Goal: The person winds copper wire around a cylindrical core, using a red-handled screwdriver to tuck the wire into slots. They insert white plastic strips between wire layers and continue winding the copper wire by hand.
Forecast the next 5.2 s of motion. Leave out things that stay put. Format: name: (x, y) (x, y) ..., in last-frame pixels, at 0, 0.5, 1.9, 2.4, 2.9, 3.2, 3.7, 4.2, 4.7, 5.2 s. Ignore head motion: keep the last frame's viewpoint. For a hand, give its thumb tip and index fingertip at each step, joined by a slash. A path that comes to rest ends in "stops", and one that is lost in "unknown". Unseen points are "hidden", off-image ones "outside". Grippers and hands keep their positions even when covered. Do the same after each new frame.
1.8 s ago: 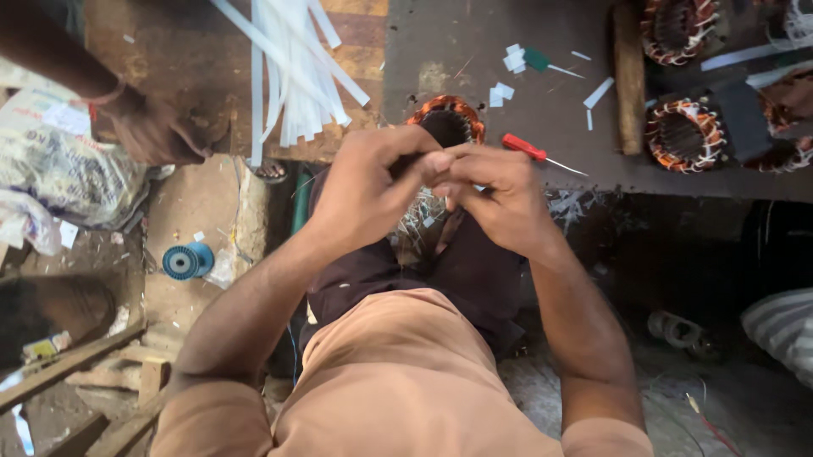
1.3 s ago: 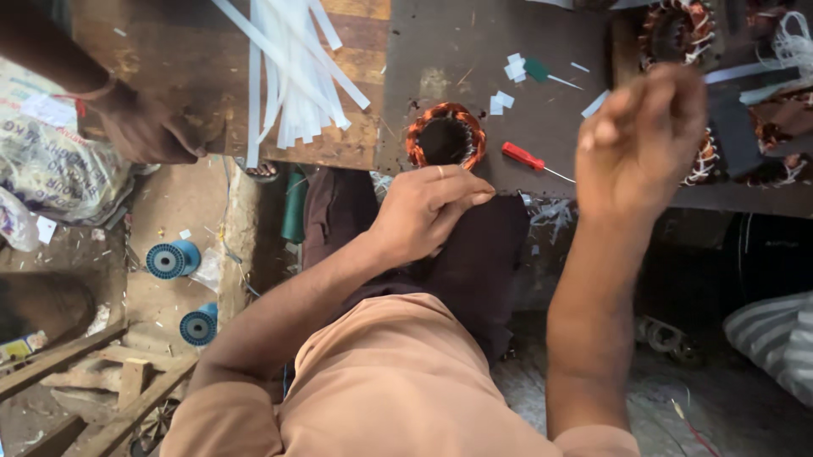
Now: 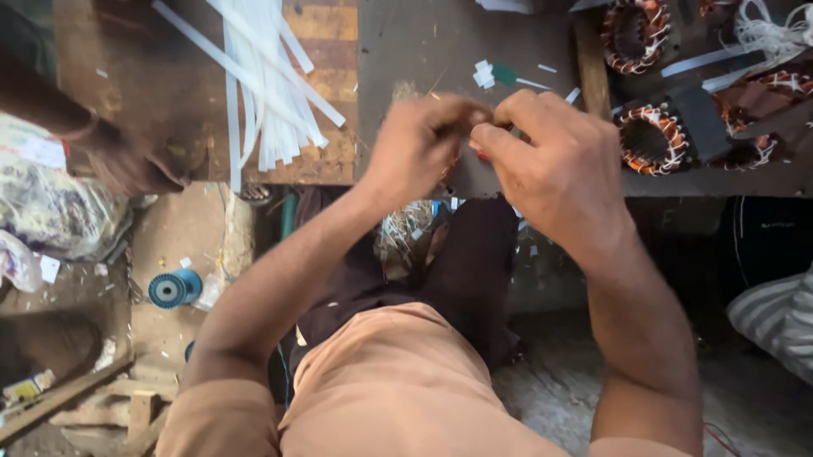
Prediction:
left hand: (474, 116)/(487, 103) (315, 98)/(332, 95) (307, 145)/(302, 121) (348, 149)/(340, 111) (278, 139)/(266, 111) (301, 147)/(292, 117) (316, 154)/(293, 111) (334, 178)/(311, 136) (324, 180)/(320, 156) (455, 291)/(451, 282)
right hand: (486, 141)/(481, 135) (489, 179)/(489, 139) (482, 239)/(486, 233) (466, 249)/(473, 238) (469, 254)/(476, 238) (464, 254)/(471, 240) (462, 254)/(469, 239) (461, 255)/(467, 238) (458, 257)/(465, 240) (486, 280)/(499, 246)

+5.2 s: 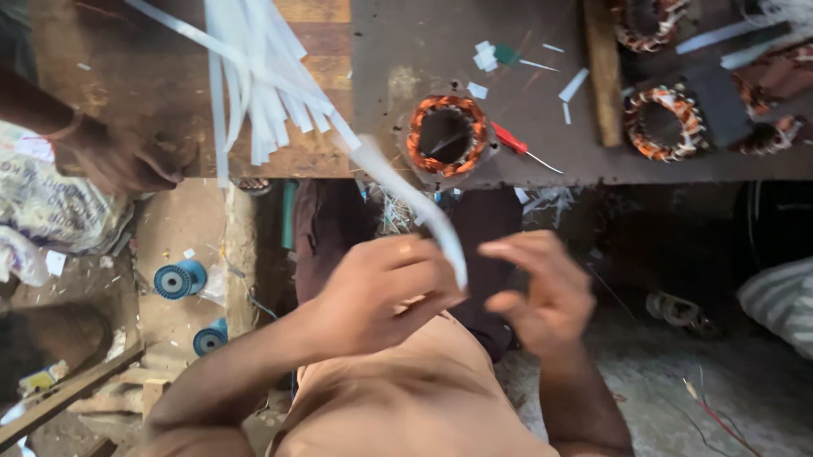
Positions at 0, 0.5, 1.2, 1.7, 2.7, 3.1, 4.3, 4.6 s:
copper-wound stator core: (446, 136) (446, 136) (454, 143) (453, 143) (458, 145) (460, 151) (473, 152) (479, 150)
white plastic strip: (419, 203) (575, 188) (502, 125) (591, 174) hidden hidden (455, 230) (478, 237)
left hand: (453, 298)/(448, 290) (440, 178)/(409, 117) (450, 190)/(468, 90) (449, 188)/(463, 95) (464, 193)/(468, 99) (401, 150)/(349, 73) (474, 185)/(482, 97) (471, 197)/(515, 109)
right hand: (486, 285)/(498, 251) (576, 173)/(583, 160) (497, 120)/(500, 105) (488, 124)/(488, 106) (499, 145)/(499, 129) (508, 151)/(503, 130) (484, 189)/(501, 128) (500, 172)/(523, 125)

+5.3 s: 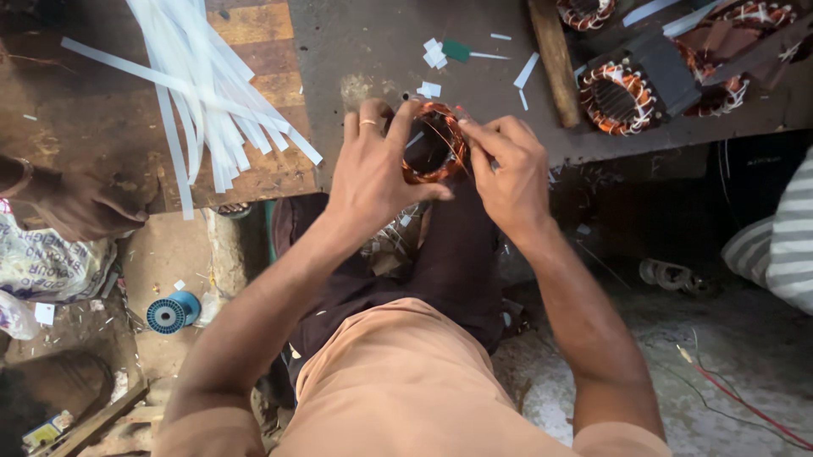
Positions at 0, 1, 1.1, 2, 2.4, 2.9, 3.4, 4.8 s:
copper-wound stator core: (431, 143) (441, 145) (440, 147) (433, 145) (431, 146) (434, 141) (440, 143) (451, 155)
white plastic strip: hidden (445, 204) (454, 210) (453, 215) (450, 216) (431, 209) (484, 192) (457, 195)
small green piece: (455, 51) (455, 51) (455, 51) (455, 51) (455, 51) (455, 51) (392, 34) (282, 48)
left hand: (443, 200)/(415, 98) (459, 156)/(465, 105) (445, 182)/(470, 110) (434, 212)/(413, 189) (439, 214)/(433, 205) (357, 128)/(370, 59) (442, 201)/(441, 98) (474, 132)/(466, 117)
right hand: (470, 141)/(463, 121) (455, 185)/(468, 124) (462, 184)/(470, 122) (462, 191)/(465, 124) (461, 186)/(467, 118) (459, 181)/(482, 117) (478, 137)/(486, 116) (462, 189)/(469, 133)

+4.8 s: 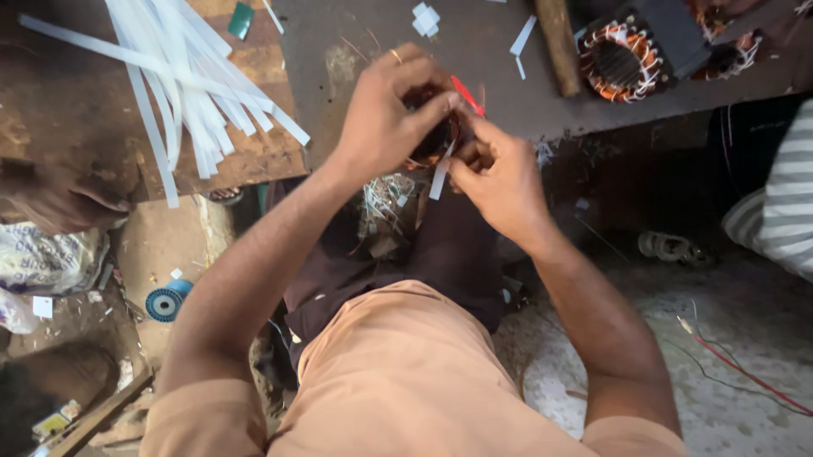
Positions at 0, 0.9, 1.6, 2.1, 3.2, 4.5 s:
copper-wound stator core: (431, 131) (412, 132) (409, 131) (412, 133) (403, 121) (403, 121)
white plastic strip: (441, 174) hidden (444, 150) hidden hidden hidden
left hand: (452, 105)/(444, 90) (413, 187)/(413, 78) (419, 184)/(415, 82) (422, 186)/(416, 84) (436, 17)/(444, 67) (276, 168)/(287, 158)
right hand: (445, 167)/(450, 108) (449, 139)/(449, 125) (447, 131)/(448, 122) (451, 138)/(456, 134) (441, 162)/(464, 112) (467, 162)/(462, 126)

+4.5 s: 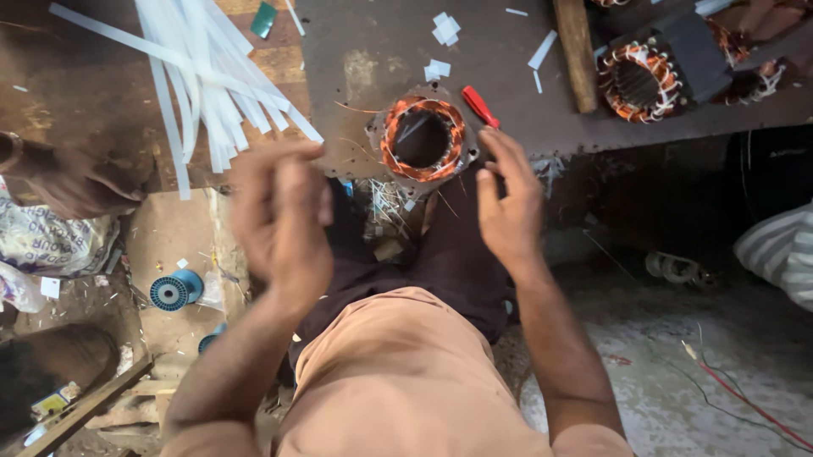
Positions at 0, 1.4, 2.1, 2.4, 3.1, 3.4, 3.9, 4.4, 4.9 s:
left hand: (300, 169)/(311, 159) (397, 201)/(426, 202) (416, 188)/(436, 186) (423, 188)/(446, 195) (443, 219)/(451, 203) (437, 205)/(443, 200) (435, 203)/(443, 194) (415, 215)/(442, 197) (380, 194)/(381, 171)
right hand: (487, 174)/(485, 138) (458, 206)/(456, 210) (474, 192)/(461, 193) (435, 247)/(436, 244) (445, 253)/(450, 247) (501, 183)/(499, 183) (456, 188)/(451, 189) (448, 224)/(447, 220) (470, 175)/(474, 154)

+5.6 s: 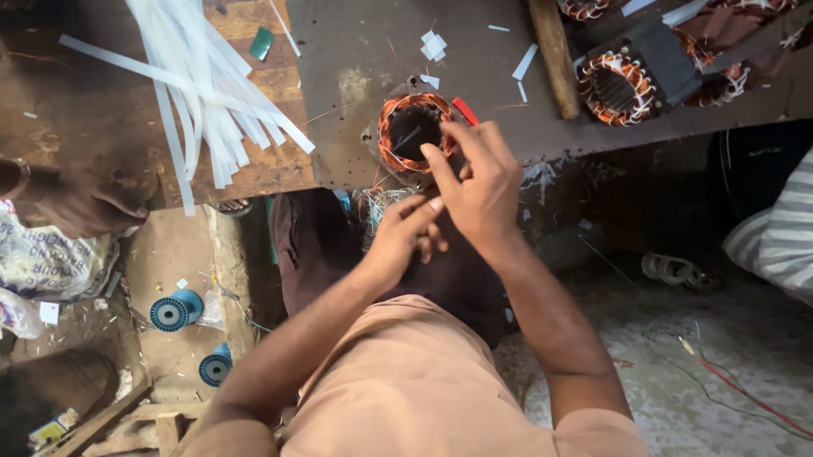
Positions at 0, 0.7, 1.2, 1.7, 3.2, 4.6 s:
left hand: (438, 207)/(444, 214) (413, 194)/(439, 188) (439, 229)/(447, 220) (421, 195)/(444, 200) (435, 200)/(443, 182) (391, 228)/(360, 182)
right hand: (421, 151)/(443, 125) (464, 223)/(463, 213) (450, 204)/(440, 202) (445, 244)/(445, 239) (439, 193)/(430, 191) (478, 155)/(471, 116)

